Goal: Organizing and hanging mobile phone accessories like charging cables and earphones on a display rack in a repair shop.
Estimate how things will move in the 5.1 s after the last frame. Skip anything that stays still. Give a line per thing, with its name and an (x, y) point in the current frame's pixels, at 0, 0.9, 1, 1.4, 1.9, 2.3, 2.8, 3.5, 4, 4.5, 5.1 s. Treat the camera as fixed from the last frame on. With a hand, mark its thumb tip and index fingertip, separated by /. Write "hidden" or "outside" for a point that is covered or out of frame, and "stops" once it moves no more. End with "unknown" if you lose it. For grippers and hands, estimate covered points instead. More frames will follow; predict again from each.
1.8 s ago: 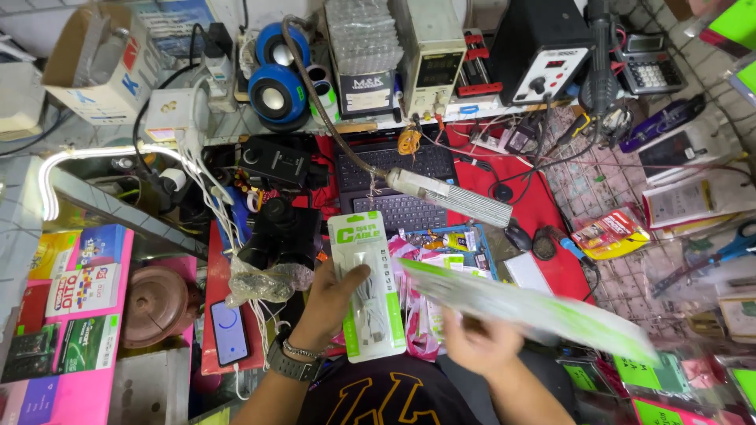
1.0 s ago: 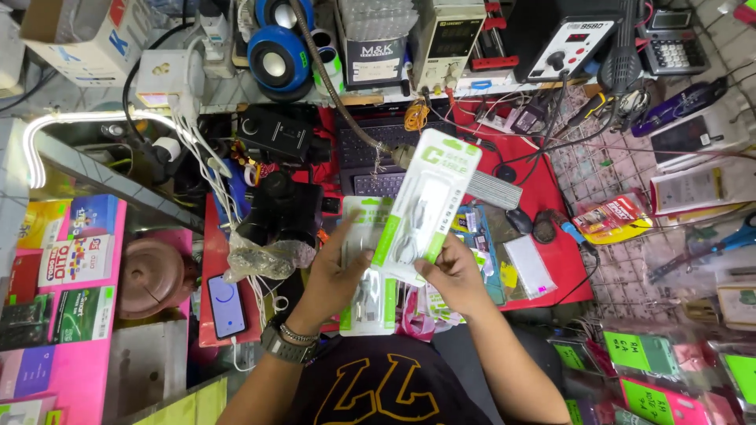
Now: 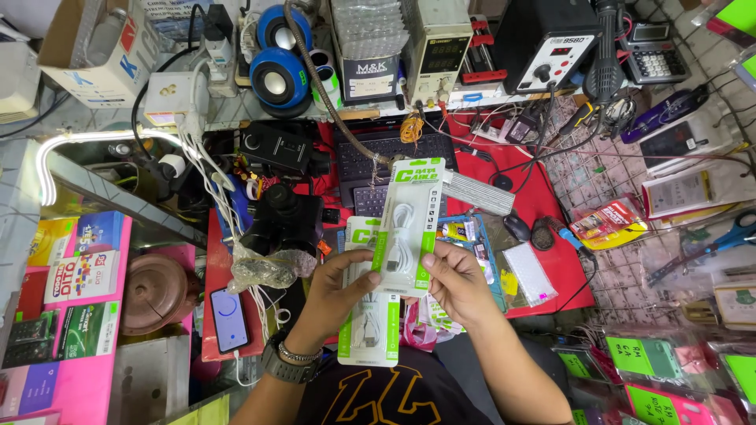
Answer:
green and white data cable pack: (409, 227) (420, 216) (425, 222) (397, 253) (396, 270) (397, 271) (404, 269) (408, 281) (428, 295) (426, 289) (409, 285)
stack of green and white data cable packs: (367, 295) (366, 285) (368, 285) (351, 251) (357, 275) (357, 280) (361, 275) (372, 296) (389, 302) (385, 298) (371, 298)
left hand: (380, 276)/(374, 250) (385, 287)/(383, 265) (384, 286)/(385, 266) (358, 258)/(352, 238) (339, 227)/(353, 226) (330, 235)/(340, 244) (344, 227)/(348, 221) (371, 226)/(387, 240) (391, 238)/(378, 234) (392, 234)/(405, 246) (300, 198)/(325, 209)
right hand: (425, 261)/(407, 245) (434, 250)/(414, 241) (411, 274)/(410, 254) (393, 300)/(393, 248) (405, 309)/(400, 271) (408, 313)/(403, 278) (415, 310)/(408, 273) (429, 322)/(418, 281) (443, 331)/(431, 292) (443, 328)/(430, 288) (426, 320)/(415, 279)

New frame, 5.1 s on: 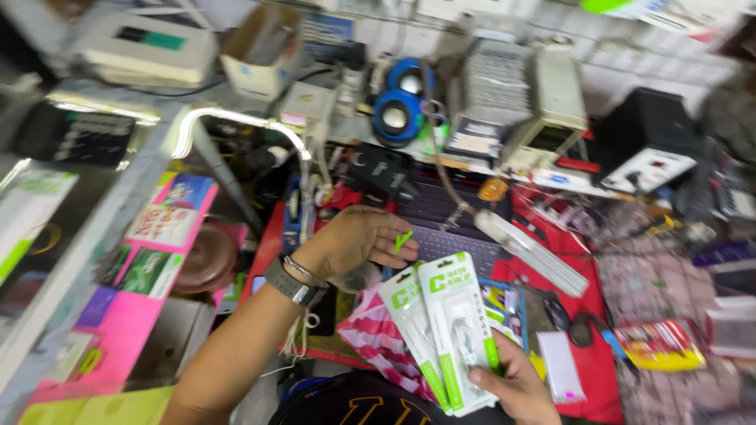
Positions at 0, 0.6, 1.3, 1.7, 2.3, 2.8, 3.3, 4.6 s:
green and white data cable pack: (458, 331) (329, 295) (209, 315) (220, 311) (251, 295) (423, 290) (491, 300) (418, 232)
stack of green and white data cable packs: (418, 331) (294, 323) (177, 349) (189, 345) (193, 311) (377, 280) (455, 287) (384, 222)
small green sticker: (403, 241) (170, 292) outside outside hidden hidden hidden hidden
left hand: (393, 219)/(409, 235) (153, 300)/(170, 279) outside outside (141, 304)/(158, 281) (358, 260)/(368, 225) (461, 263)/(473, 247) (400, 271)/(397, 223)
right hand: (469, 370)/(464, 327) (346, 340)/(335, 300) (223, 346)/(217, 314) (236, 341)/(227, 309) (258, 340)/(257, 303) (411, 336)/(421, 293) (480, 344)/(501, 291) (396, 287)/(439, 248)

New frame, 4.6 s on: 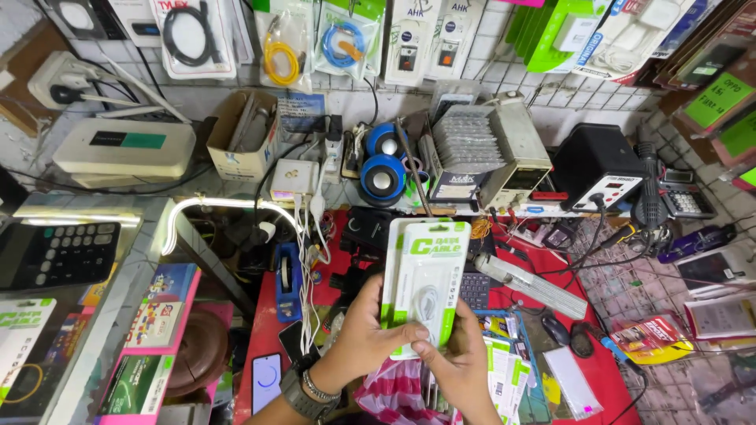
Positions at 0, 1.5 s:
stack of green and white data cable packs: (395, 281) (378, 250)
left hand: (425, 329)/(408, 281) (386, 292)/(361, 236)

